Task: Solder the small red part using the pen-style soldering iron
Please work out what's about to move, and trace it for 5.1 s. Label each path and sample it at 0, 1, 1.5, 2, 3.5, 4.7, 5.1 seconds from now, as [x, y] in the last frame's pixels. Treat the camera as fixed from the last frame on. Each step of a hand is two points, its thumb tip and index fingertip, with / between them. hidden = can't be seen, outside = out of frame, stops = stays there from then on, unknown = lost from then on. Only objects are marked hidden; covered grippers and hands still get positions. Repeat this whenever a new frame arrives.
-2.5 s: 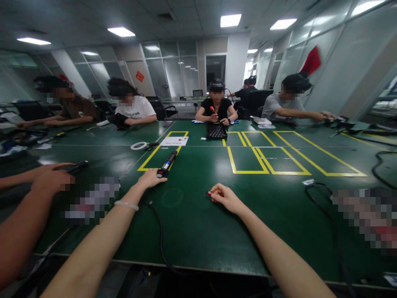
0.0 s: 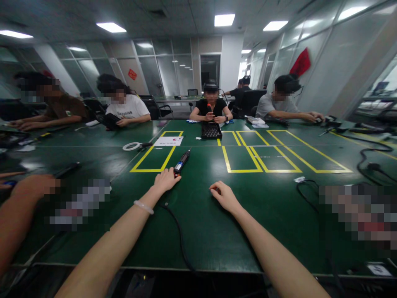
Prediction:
black pen-style soldering iron: [181, 164] [160, 164] [160, 164] [160, 164] [170, 168] [203, 179] [203, 178]
left hand: [181, 176]/[174, 172] [188, 168]/[191, 167] [203, 190]/[206, 180] [205, 195]/[204, 191] [174, 184]/[166, 177] [208, 199]/[199, 188] [206, 195]/[196, 190]
right hand: [212, 191]/[210, 191] [211, 191]/[209, 192] [203, 197]/[202, 197] [206, 191]/[207, 195] [207, 194]/[207, 192] [206, 195]/[205, 195] [209, 191]/[206, 192]

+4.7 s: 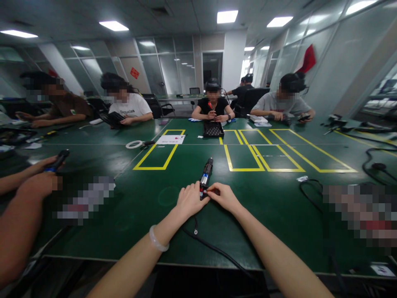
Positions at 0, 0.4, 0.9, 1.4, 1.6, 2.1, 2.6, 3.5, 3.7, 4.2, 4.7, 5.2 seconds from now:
black pen-style soldering iron: [205, 176] [205, 175] [204, 175] [196, 173] [187, 169] [163, 160] [161, 158] [160, 163] stops
left hand: [210, 196]/[202, 186] [208, 192]/[199, 188] [204, 192]/[196, 184] [196, 188]/[188, 182] [187, 184]/[181, 178] [161, 173]/[155, 168] [158, 169]/[154, 169] [206, 190]/[209, 179] [208, 193]/[211, 179] [207, 194]/[210, 181] [208, 191]/[209, 188] [207, 191]/[208, 188]

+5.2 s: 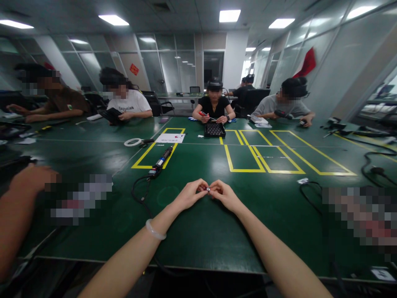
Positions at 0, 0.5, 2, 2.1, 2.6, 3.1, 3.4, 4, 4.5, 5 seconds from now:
black pen-style soldering iron: [161, 162] [165, 158] [211, 177] [211, 177] [209, 175] [185, 163] [167, 160] [164, 160] stops
left hand: [209, 192]/[210, 190] [170, 169]/[162, 157] [211, 198]/[205, 186] [211, 198]/[204, 185] [208, 192]/[200, 184] [183, 177]/[176, 172] [167, 171]/[160, 167] [161, 167]/[158, 166] [209, 182]/[212, 176] [207, 185]/[212, 180]

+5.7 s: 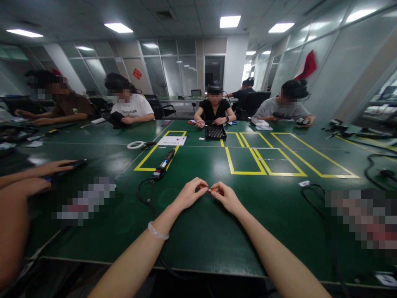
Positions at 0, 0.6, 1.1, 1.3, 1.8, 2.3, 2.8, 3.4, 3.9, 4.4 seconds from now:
black pen-style soldering iron: [164, 165] [166, 162] [184, 172] [198, 177] [210, 179] [211, 177] [193, 167] [168, 161] [166, 160] [164, 163]
left hand: [206, 188]/[208, 186] [168, 175]/[160, 168] [188, 190]/[181, 180] [201, 196]/[194, 185] [213, 200]/[205, 188] [211, 193]/[203, 188] [192, 180]/[184, 177] [166, 173]/[160, 168] [163, 170]/[159, 170] [203, 181]/[205, 181]

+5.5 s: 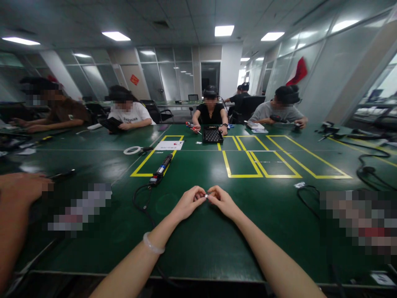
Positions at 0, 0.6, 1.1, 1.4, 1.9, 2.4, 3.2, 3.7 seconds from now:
black pen-style soldering iron: [161, 170] [164, 168] [169, 170] [185, 179] [205, 186] [205, 185] [186, 171] [165, 166]
left hand: [206, 197]/[206, 196] [167, 179]/[157, 167] [173, 184]/[164, 180] [189, 195]/[181, 188] [207, 206]/[201, 195] [209, 204]/[201, 195] [185, 185]/[179, 178] [164, 176]/[160, 173]
right hand: [208, 196]/[208, 195] [210, 199]/[209, 196] [208, 200]/[208, 197] [206, 202]/[206, 199] [206, 204]/[206, 201] [208, 199]/[206, 202] [212, 196]/[211, 199] [212, 197]/[210, 199]

